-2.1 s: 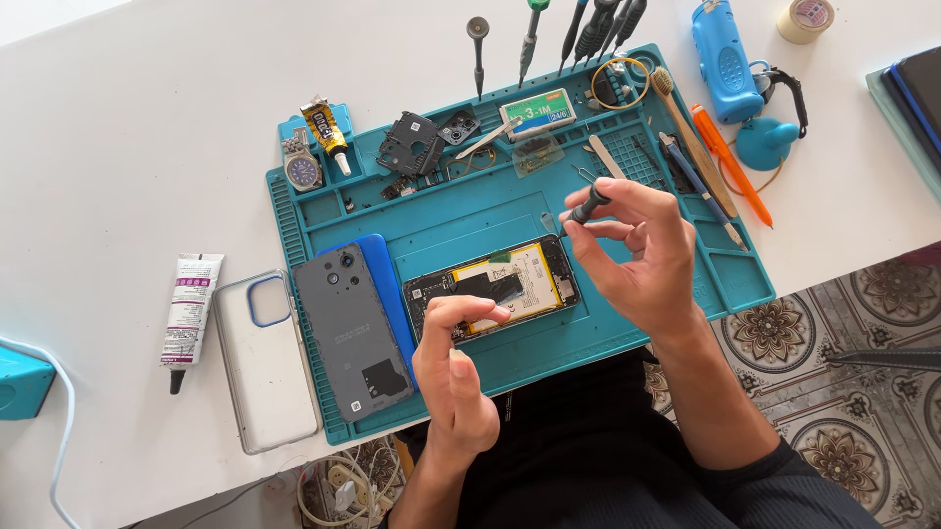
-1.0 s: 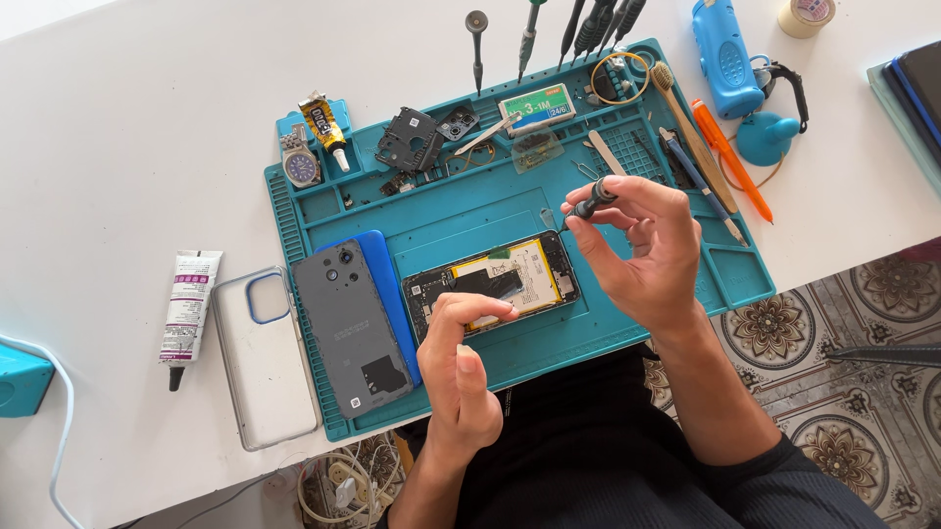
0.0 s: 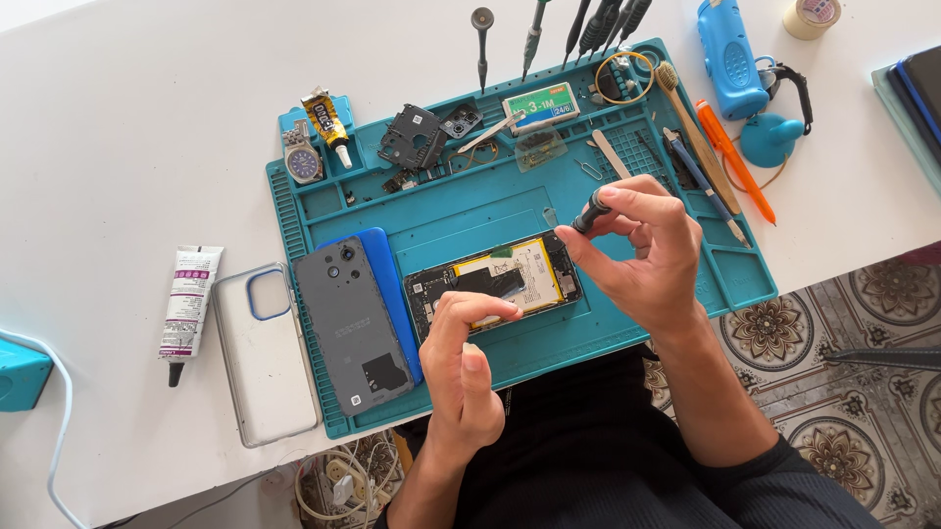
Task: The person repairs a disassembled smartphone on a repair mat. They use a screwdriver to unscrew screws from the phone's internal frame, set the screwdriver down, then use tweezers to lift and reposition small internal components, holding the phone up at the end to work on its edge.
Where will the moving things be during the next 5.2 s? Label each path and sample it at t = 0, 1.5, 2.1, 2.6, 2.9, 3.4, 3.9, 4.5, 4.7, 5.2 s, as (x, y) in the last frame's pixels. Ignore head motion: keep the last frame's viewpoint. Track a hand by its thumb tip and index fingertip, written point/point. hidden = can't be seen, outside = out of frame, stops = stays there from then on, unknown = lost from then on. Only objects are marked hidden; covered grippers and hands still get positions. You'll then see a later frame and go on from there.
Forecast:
dark precision screwdriver: (587, 217) (564, 231) (566, 239) (564, 241) (565, 241) (567, 244) (566, 248) (567, 250) stops
left hand: (473, 347)/(508, 314) (508, 323)/(505, 292) (576, 322)/(559, 247) (534, 332)/(530, 328) (574, 368)/(524, 281) (525, 345)/(521, 316) (529, 343)/(527, 320) (529, 345)/(529, 320) (529, 345)/(529, 320) (549, 307)/(519, 241)
right hand: (563, 232)/(606, 191) (552, 247)/(582, 209) (568, 236)/(585, 235) (570, 238)/(587, 236) (574, 236)/(591, 235) (579, 237)/(594, 234) (582, 242)/(596, 232) (583, 241)/(595, 233) (584, 242)/(596, 234) (572, 255)/(586, 248)

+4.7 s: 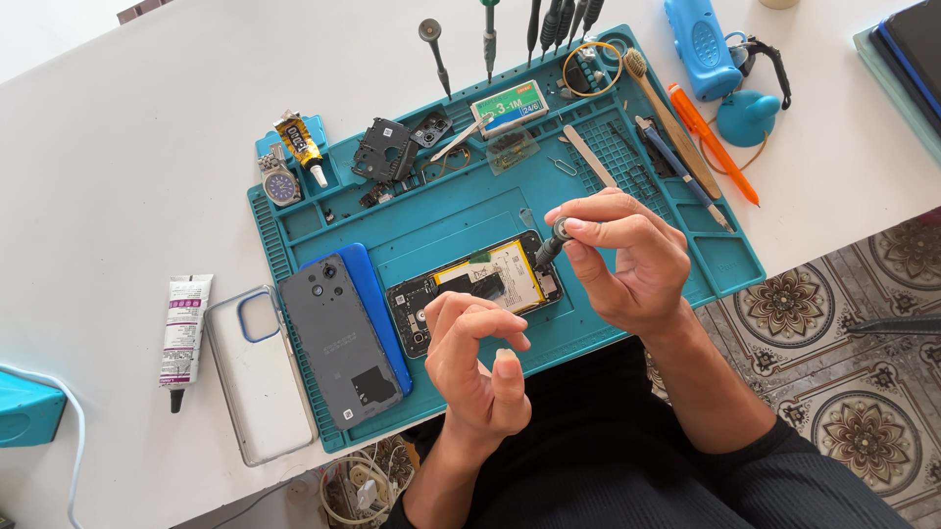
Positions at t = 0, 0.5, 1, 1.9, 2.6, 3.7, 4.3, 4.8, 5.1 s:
dark precision screwdriver: (548, 250) (545, 257) (546, 256) (548, 255) (549, 254) (566, 248) (561, 234) stops
left hand: (513, 349)/(516, 322) (536, 308)/(502, 244) (595, 337)/(557, 303) (586, 341)/(496, 259) (551, 309)/(509, 281) (519, 321)/(518, 288) stops
right hand: (565, 240)/(576, 232) (553, 254)/(566, 247) (558, 253)/(568, 244) (561, 239)/(577, 234) (562, 246)/(577, 238) (581, 226)/(595, 218) (583, 221)/(597, 213) stops

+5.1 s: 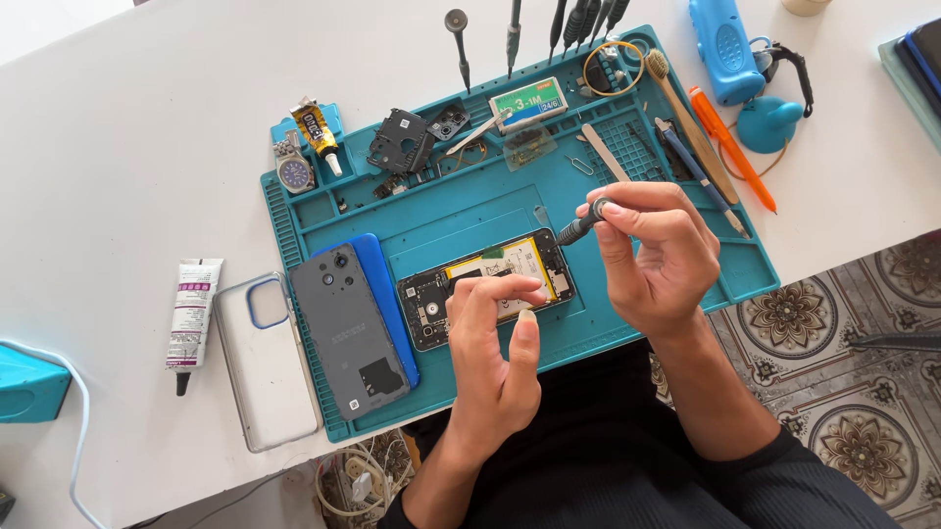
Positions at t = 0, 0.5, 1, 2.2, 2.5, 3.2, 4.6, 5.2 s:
dark precision screwdriver: (575, 229) (578, 229) (577, 229) (568, 239) (573, 224) (584, 220) (585, 262) (573, 256)
left hand: (534, 315)/(535, 284) (533, 318)/(534, 283) (534, 315)/(535, 284) (600, 375)/(551, 303) (580, 327)/(561, 294) (567, 319)/(522, 265) (567, 338)/(550, 278) (592, 402)/(520, 268)
right hand: (598, 217)/(613, 209) (602, 218)/(617, 210) (601, 219)/(617, 210) (582, 237)/(602, 232) (560, 241)/(599, 204) (567, 231)/(607, 187) (575, 269)/(603, 261) (566, 263)/(587, 257)

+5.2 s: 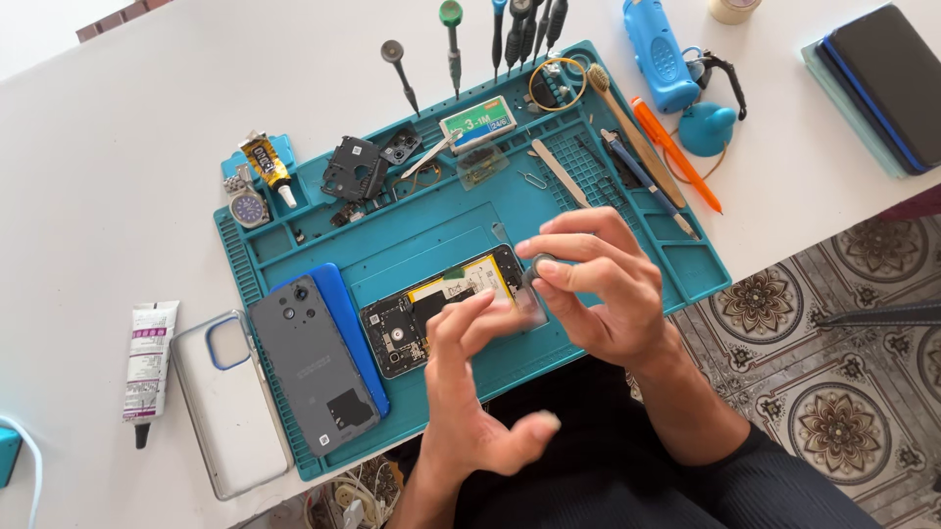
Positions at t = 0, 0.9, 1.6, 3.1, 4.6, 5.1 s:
dark precision screwdriver: (535, 270) (538, 278) (545, 283) (574, 296) (566, 286) (561, 285)
left hand: (567, 413)/(486, 285) (564, 390)/(497, 285) (541, 369)/(477, 288) (551, 336)/(526, 308) (572, 334)/(516, 289) (572, 335)/(519, 288)
right hand: (530, 277)/(549, 271) (537, 281)/(559, 277) (562, 279)/(581, 265) (609, 279)/(634, 258) (579, 255)/(604, 250) (568, 253)/(597, 247)

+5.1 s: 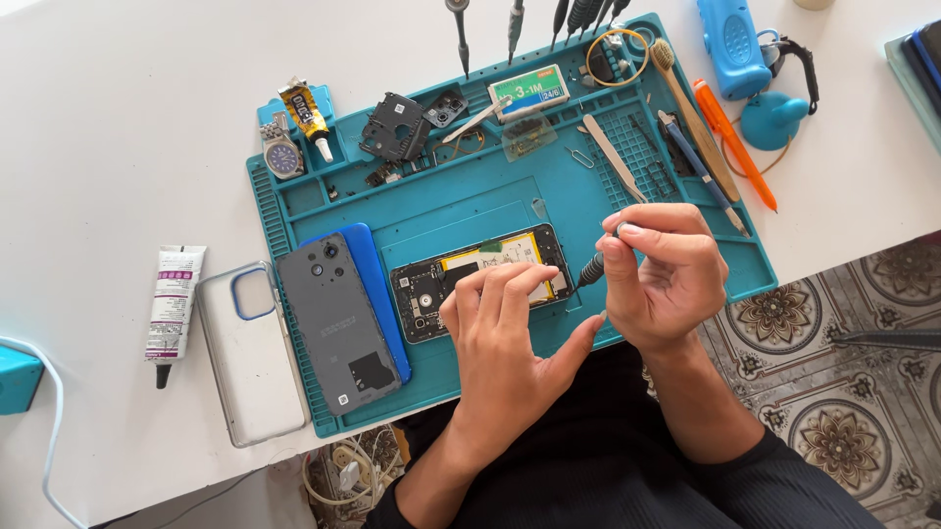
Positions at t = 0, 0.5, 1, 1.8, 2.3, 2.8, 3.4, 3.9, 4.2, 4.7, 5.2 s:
dark precision screwdriver: (593, 269) (594, 265) (586, 286) (589, 293) (588, 294) (590, 288) (585, 290) (581, 289) (580, 293) stops
left hand: (596, 321)/(549, 268) (596, 325)/(550, 270) (599, 376)/(515, 246) (591, 407)/(521, 262) (592, 414)/(535, 286) (599, 408)/(543, 289) (541, 356)/(537, 315) (543, 354)/(538, 312) (571, 368)/(556, 292) (574, 386)/(518, 278) (579, 382)/(526, 270)
right hand: (604, 237)/(636, 234) (602, 235)/(632, 230) (583, 293)/(604, 280) (590, 308)/(611, 294) (588, 309)/(610, 296) (590, 301)/(612, 288) (593, 299)/(622, 283) (587, 296)/(616, 280) (584, 298)/(609, 287) (570, 302)/(592, 293) (573, 308)/(594, 295)

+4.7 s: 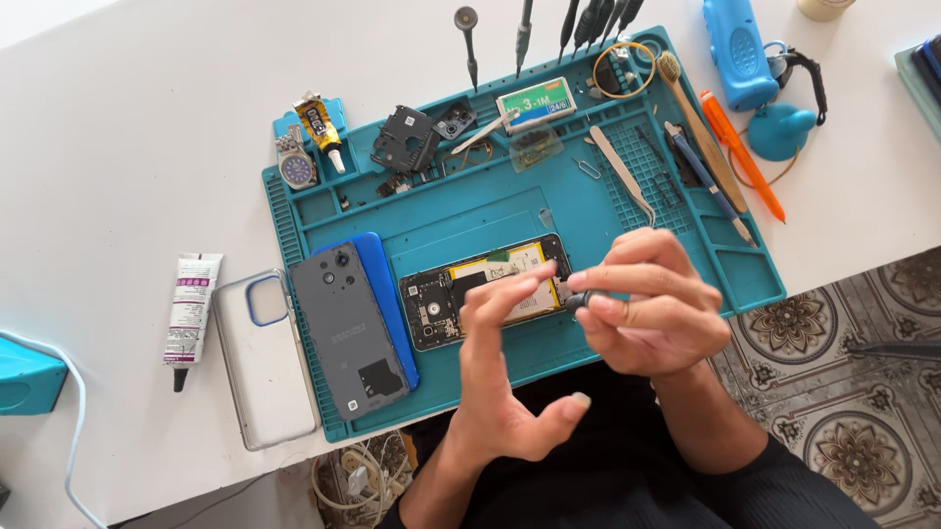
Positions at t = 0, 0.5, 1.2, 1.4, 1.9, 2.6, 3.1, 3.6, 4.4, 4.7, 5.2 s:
dark precision screwdriver: (579, 298) (579, 303) (580, 303) (578, 300) (585, 304) (570, 289) (601, 280) (618, 275) (614, 276) (610, 278) (573, 305)
opened smartphone with exposed battery: (487, 291) (487, 291) (487, 291) (487, 291) (487, 291) (487, 291) (487, 291) (492, 288) (495, 290) (492, 289) (462, 281)
left hand: (580, 394)/(525, 287) (586, 390)/(533, 278) (589, 400)/(520, 275) (574, 388)/(513, 286) (572, 365)/(556, 326) (613, 384)/(575, 401) (570, 367)/(533, 398) (513, 327)/(461, 263) (532, 373)/(480, 268) (531, 371)/(469, 287) (552, 345)/(484, 271)
right hand: (576, 311)/(598, 302) (579, 317)/(601, 304) (574, 318)/(596, 305) (572, 315)/(594, 302) (586, 323)/(610, 303) (554, 288)/(577, 269) (609, 267)/(651, 255) (631, 256)/(673, 238) (622, 257)/(660, 242) (616, 261)/(655, 240) (581, 307)/(622, 280)

